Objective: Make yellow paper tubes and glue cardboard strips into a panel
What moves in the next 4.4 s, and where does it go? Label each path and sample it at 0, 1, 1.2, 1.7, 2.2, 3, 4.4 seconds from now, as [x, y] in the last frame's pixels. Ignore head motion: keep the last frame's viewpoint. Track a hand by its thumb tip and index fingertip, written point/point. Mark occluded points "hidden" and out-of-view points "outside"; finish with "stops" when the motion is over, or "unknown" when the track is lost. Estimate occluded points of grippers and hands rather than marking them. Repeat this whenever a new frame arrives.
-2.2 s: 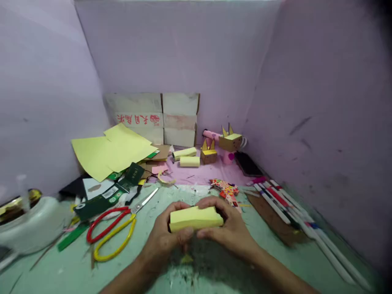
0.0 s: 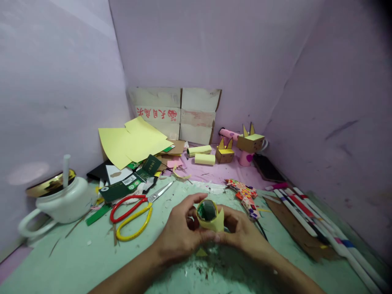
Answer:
long yellow paper tube: [209, 216] [216, 216] [212, 211] [185, 192] [185, 192] [194, 201] [195, 200]
short yellow paper tube: [205, 159] [205, 159] [205, 159] [200, 158] [211, 163] [214, 204] [215, 203]
left hand: [219, 235]/[210, 199] [217, 239]/[215, 202] [213, 228]/[215, 203] [189, 204]/[188, 194] [189, 204]/[187, 192] [199, 219]/[196, 207] [198, 213]/[196, 206]
right hand: [209, 239]/[203, 215] [210, 229]/[210, 207] [214, 228]/[213, 203] [200, 158]/[200, 155] [207, 171]/[208, 161] [208, 221]/[204, 205] [209, 217]/[208, 206]

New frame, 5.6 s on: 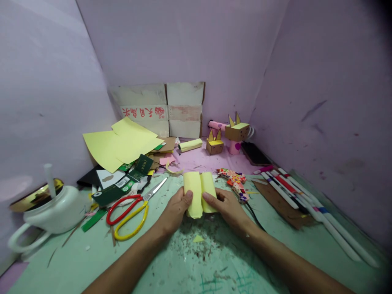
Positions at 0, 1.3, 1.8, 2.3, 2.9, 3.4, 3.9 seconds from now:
long yellow paper tube: [193, 194] [192, 195] [176, 189] [183, 186] [196, 197] [197, 198] [201, 196]
short yellow paper tube: [208, 192] [212, 193] [200, 150] [195, 155] stops
left hand: [195, 189]/[199, 190] [194, 201]/[194, 189] [177, 185]/[180, 185] [182, 187]/[184, 176] [186, 191]/[190, 190] [185, 193]/[190, 192] [170, 180]/[177, 182]
right hand: [202, 194]/[201, 200] [203, 206]/[203, 194] [198, 160]/[200, 153] [187, 204]/[188, 178] [208, 201]/[196, 189] [200, 206]/[196, 192] [200, 203]/[201, 191]

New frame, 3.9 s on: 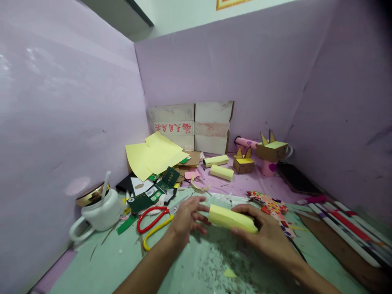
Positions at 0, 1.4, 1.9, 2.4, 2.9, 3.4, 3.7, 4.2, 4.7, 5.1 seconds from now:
long yellow paper tube: [232, 220] [287, 185] [271, 189] [298, 289] [252, 277] [246, 279] outside outside [235, 275] [231, 292]
L-shaped yellow paper sheet: [164, 153] [203, 211] [201, 210] [199, 209] [216, 226] [216, 226] [216, 226] [207, 233] [216, 225] [216, 225]
left hand: [199, 197]/[204, 199] [170, 194]/[176, 200] unknown
right hand: [232, 228]/[232, 214] [298, 188]/[291, 179] [287, 198]/[272, 184] outside/[282, 258] [264, 291]/[250, 262] outside/[246, 267] [242, 264]/[234, 246] [206, 201]/[202, 187] [232, 196]/[228, 189] outside

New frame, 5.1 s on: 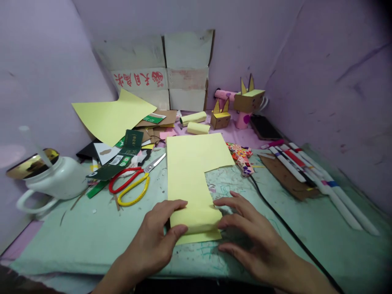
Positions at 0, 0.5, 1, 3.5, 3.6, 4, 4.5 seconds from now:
long yellow paper tube: [196, 219] [194, 221] [194, 219] [187, 221] [194, 219] [191, 222] [192, 222]
left hand: [181, 223]/[185, 205] [183, 223]/[185, 211] [162, 207]/[170, 198] [172, 253]/[170, 240] [176, 250]/[172, 242] [171, 233]/[175, 242] [173, 234]/[179, 237]
right hand: [222, 242]/[218, 229] [215, 233]/[205, 240] [210, 231]/[206, 234] unknown

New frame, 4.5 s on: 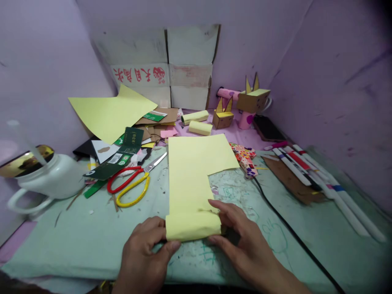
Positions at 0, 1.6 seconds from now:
long yellow paper tube: [194, 226] [185, 211]
left hand: [173, 239]/[180, 241] [178, 214]/[182, 212]
right hand: [213, 233]/[210, 203] [186, 223]/[176, 208]

